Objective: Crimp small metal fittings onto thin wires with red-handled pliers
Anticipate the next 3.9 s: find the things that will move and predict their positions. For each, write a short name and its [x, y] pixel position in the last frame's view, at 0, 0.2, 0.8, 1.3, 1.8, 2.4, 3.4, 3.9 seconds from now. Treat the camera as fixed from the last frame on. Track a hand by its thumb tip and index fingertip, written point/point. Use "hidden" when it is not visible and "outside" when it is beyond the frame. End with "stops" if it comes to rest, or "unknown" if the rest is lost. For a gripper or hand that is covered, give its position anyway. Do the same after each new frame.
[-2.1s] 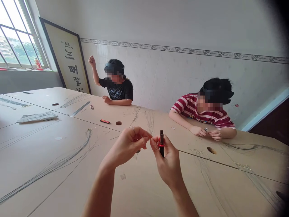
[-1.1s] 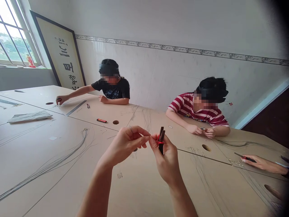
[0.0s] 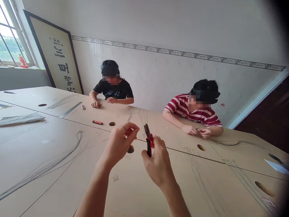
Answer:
red-and-black-handled pliers: [149, 140] [147, 141] [148, 140] [158, 137] [162, 138] [159, 138] [151, 140] [151, 140]
thin wire with small metal fitting: [140, 129] [141, 129] [145, 130] [146, 132] [151, 136] [146, 131] [147, 132] [148, 132]
left hand: [138, 129]/[138, 133] [138, 130]/[139, 134] [142, 132]/[144, 136] [142, 132]/[144, 136] [147, 136]/[149, 141] [143, 132]/[144, 136] [145, 132]/[147, 138] [145, 132]/[147, 137]
right hand: [144, 149]/[145, 143] [144, 151]/[143, 147] [145, 152]/[141, 145] [148, 141]/[149, 138] [153, 135]/[152, 140] [151, 138]/[151, 140] [149, 145]/[145, 144] [149, 146]/[147, 148]

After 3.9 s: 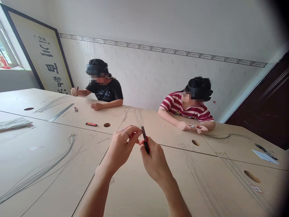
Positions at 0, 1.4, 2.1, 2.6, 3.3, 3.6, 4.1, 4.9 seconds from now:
thin wire with small metal fitting: [142, 132] [143, 130] [145, 135] [145, 136] [143, 137] [141, 139] [141, 139] [137, 137]
left hand: [138, 132]/[141, 138] [141, 132]/[144, 132] [145, 136]/[144, 143] [142, 136]/[144, 144] [143, 136]/[140, 147] [139, 137]/[138, 147] [138, 137]/[136, 148] [137, 131]/[135, 142]
right hand: [143, 146]/[141, 148] [145, 144]/[141, 144] [147, 144]/[144, 145] [146, 143]/[142, 142] [146, 143]/[143, 146] [145, 143]/[142, 146] [145, 142]/[142, 145] [144, 142]/[140, 143]

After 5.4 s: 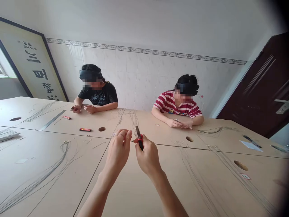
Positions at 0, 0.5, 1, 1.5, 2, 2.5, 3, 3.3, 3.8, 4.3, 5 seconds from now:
red-and-black-handled pliers: [140, 138] [137, 140] [140, 138] [137, 140] [135, 141] [138, 139] stops
left hand: [131, 131]/[132, 141] [122, 127]/[126, 132] [126, 129]/[129, 131] [123, 128]/[126, 130] [122, 128]/[126, 124] [128, 131]/[131, 132] [127, 134]/[129, 131] [127, 132]/[133, 130] [127, 133]/[129, 136] [127, 136]/[125, 135] [127, 131]/[133, 131]
right hand: [138, 142]/[135, 144] [135, 144]/[133, 147] [137, 143]/[134, 146] [134, 145]/[132, 149] [133, 148]/[131, 150] [136, 145]/[134, 148] [136, 142]/[136, 148] stops

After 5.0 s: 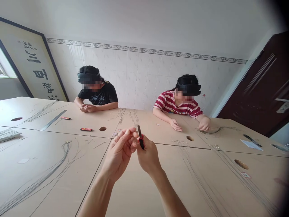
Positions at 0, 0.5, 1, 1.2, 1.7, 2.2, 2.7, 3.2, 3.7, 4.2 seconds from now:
red-and-black-handled pliers: [141, 137] [140, 137] [142, 136] [140, 138] [137, 140] [138, 139] [141, 137] [142, 136] [143, 135] [151, 133]
thin wire with small metal fitting: [136, 137] [134, 138] [137, 138] [135, 138] [132, 139] [133, 140] [134, 140] [140, 138] [139, 138] [144, 138]
left hand: [128, 131]/[134, 130] [129, 132]/[128, 135] [134, 133]/[136, 130] [135, 134]/[138, 134] [133, 138]/[136, 140] [131, 138]/[134, 144] [129, 138]/[124, 149] [137, 138]/[126, 153] [140, 138]/[130, 147] [140, 140]/[137, 132]
right hand: [138, 143]/[137, 147] [139, 142]/[137, 146] [140, 141]/[140, 146] [138, 141]/[139, 147] [137, 145]/[136, 147] [139, 145]/[138, 146] [141, 142]/[141, 145] [141, 141]/[144, 145] [142, 140]/[141, 143] [148, 136]/[146, 140]

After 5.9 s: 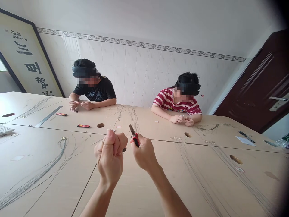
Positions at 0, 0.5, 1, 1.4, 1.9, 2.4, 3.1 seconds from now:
red-and-black-handled pliers: [135, 137] [134, 137] [139, 134] [139, 138] [141, 140] [142, 140] [147, 139]
thin wire with small metal fitting: [129, 139] [128, 139] [130, 135] [134, 137] [136, 138] [138, 139] [134, 140]
left hand: [112, 129]/[111, 156] [110, 128]/[106, 152] [123, 125]/[125, 126] [134, 134]/[132, 145] [136, 136]/[131, 149] [137, 136]/[133, 149] [132, 139]/[131, 144]
right hand: [134, 142]/[133, 146] [134, 142]/[133, 146] [138, 139]/[138, 143] [140, 144]/[140, 146] [141, 145]/[142, 148] [143, 145]/[142, 149] [139, 142]/[138, 146]

